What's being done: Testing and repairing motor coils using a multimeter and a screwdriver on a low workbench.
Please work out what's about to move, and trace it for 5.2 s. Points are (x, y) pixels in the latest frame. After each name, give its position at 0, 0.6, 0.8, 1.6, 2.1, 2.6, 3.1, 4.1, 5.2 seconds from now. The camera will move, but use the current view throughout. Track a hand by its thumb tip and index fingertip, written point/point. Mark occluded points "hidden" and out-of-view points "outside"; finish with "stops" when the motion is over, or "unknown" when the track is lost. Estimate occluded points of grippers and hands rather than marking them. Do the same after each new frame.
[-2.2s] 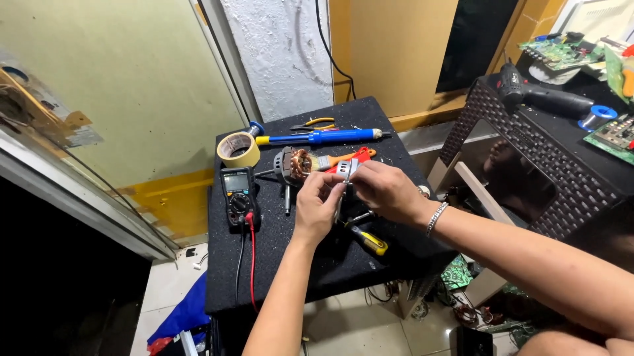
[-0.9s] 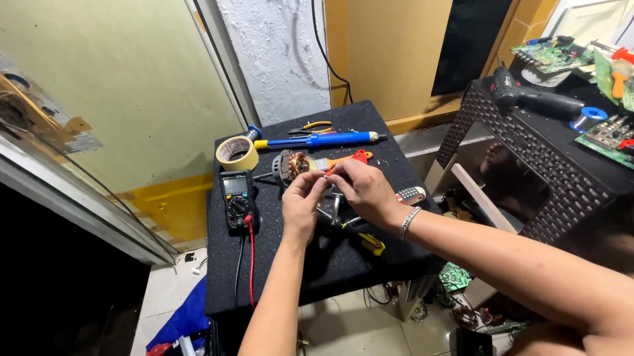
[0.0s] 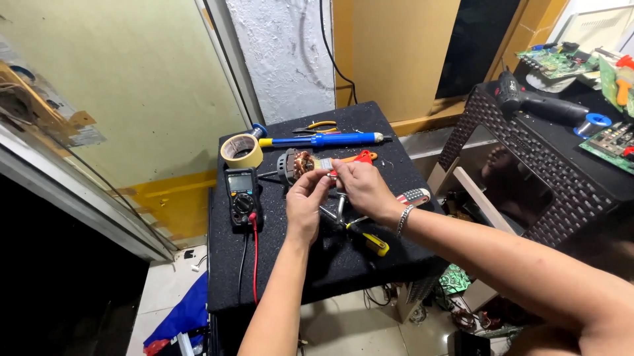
silver electric motor: (342, 190) (342, 190) (342, 190) (342, 190) (342, 190) (342, 190) (359, 180) (369, 155) (372, 175)
red and white flag-pattern screwdriver: (408, 200) (408, 200) (408, 200) (408, 200) (408, 200) (408, 200) (402, 196) (427, 141) (406, 132)
small metal screw: (331, 173) (329, 173) hidden hidden hidden (365, 127) stops
left hand: (328, 177)/(329, 171) (329, 180)/(328, 167) (321, 175)/(328, 166) (316, 174)/(335, 167) (334, 189)/(334, 186) (328, 188)/(330, 187) (359, 186)/(344, 167) (384, 163)/(354, 128) (388, 197)/(365, 151)
right hand: (337, 163)/(338, 192) (333, 163)/(336, 192) (333, 160)/(336, 189) (333, 156)/(345, 183) (349, 119)/(346, 120) (358, 120)/(354, 118) (400, 217)/(394, 199) (426, 153)/(415, 157) (403, 150)/(397, 141)

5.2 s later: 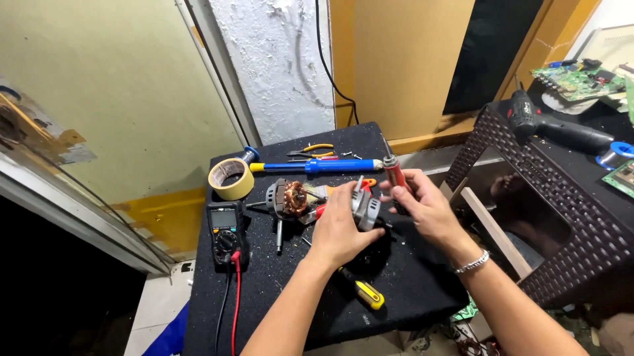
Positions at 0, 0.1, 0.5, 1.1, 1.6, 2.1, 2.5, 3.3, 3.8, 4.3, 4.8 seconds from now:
silver electric motor: (364, 209) (361, 209) (359, 211) (357, 215) (356, 215) (357, 214) (359, 214) (352, 209) stops
red and white flag-pattern screwdriver: (395, 176) (401, 183) (419, 225) (403, 236) (402, 235) (391, 229) (390, 234) (350, 259) stops
left hand: (380, 236)/(356, 184) (379, 236)/(348, 179) (381, 235)/(347, 182) (340, 197)/(348, 195) (339, 197)/(348, 196) (341, 197)/(347, 196) (343, 197)/(348, 194) (340, 222)/(340, 216) (341, 221)/(339, 208) (340, 223)/(340, 218) (340, 224)/(340, 218)
right hand: (395, 186)/(391, 175) (406, 193)/(403, 179) (429, 239)/(427, 220) (412, 250)/(407, 229) (409, 249)/(405, 229) (403, 237)/(399, 222) (398, 242)/(398, 230) (356, 234)/(353, 218) (361, 233)/(353, 222) stops

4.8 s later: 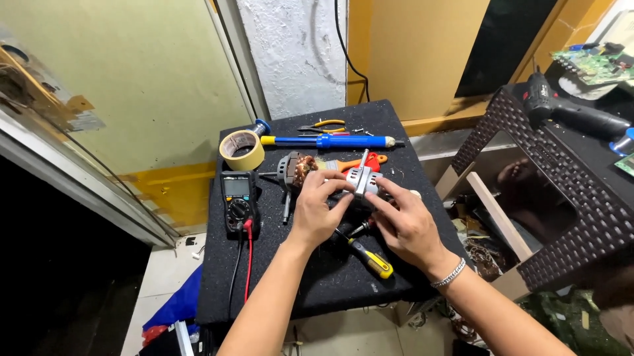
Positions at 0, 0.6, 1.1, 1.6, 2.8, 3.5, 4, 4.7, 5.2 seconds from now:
red and white flag-pattern screwdriver: (366, 226) (366, 226) (366, 226) (366, 226) (366, 226) (366, 226) (366, 226) (366, 226) (385, 214)
right hand: (375, 209)/(367, 194) (371, 215)/(365, 194) (373, 214)/(362, 195) (375, 213)/(362, 196) (375, 212)/(362, 194) (376, 212)/(362, 194) (375, 212)/(363, 194) (373, 211)/(361, 192) (388, 223)/(394, 190)

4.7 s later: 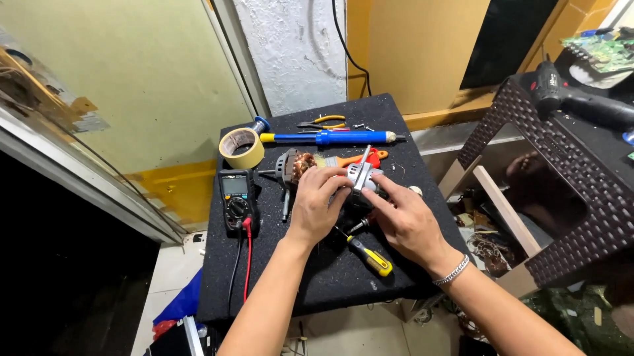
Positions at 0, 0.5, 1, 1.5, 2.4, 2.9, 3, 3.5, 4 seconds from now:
red and white flag-pattern screwdriver: (363, 223) (387, 209) (414, 200) (415, 203) (406, 196) (396, 193) (394, 192) (389, 191) hidden
right hand: (375, 206)/(362, 187) (390, 218)/(397, 185) (433, 215)/(425, 192) (436, 214)/(426, 203) (419, 212)/(415, 185) (403, 202)/(404, 187) (408, 201)/(407, 187) (410, 196)/(399, 180) (414, 193)/(399, 172)

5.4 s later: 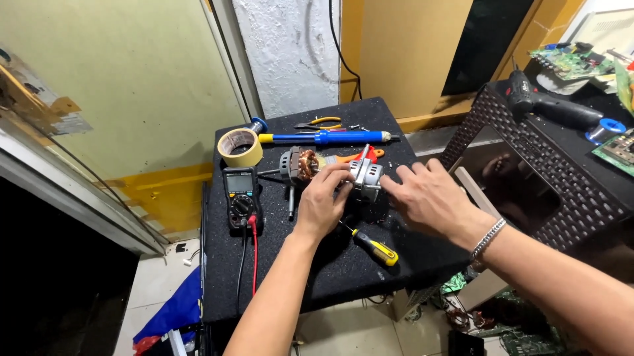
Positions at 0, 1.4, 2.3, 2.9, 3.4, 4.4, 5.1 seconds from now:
left hand: (352, 184)/(352, 181) (351, 183)/(353, 180) (350, 183)/(352, 178) (341, 176)/(346, 168) (347, 183)/(348, 173) (349, 179)/(348, 173) (344, 184)/(347, 172)
right hand: (404, 192)/(388, 177) (392, 197)/(399, 187) (393, 192)/(401, 184) (394, 192)/(402, 185) (394, 193)/(400, 186) (394, 194)/(400, 187) (389, 188)/(397, 184)

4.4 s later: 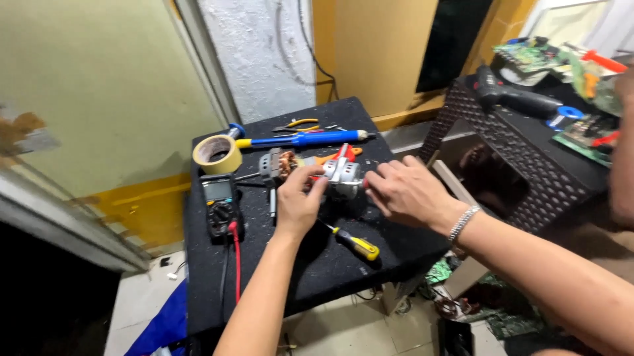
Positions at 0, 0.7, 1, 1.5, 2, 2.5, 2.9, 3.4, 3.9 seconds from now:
left hand: (326, 178)/(325, 173) (322, 183)/(324, 171) (322, 181)/(324, 175) (322, 179)/(327, 176) (321, 176)/(322, 171) (323, 181)/(320, 169) (315, 172)/(321, 172) (327, 180)/(326, 173) (320, 185)/(322, 176)

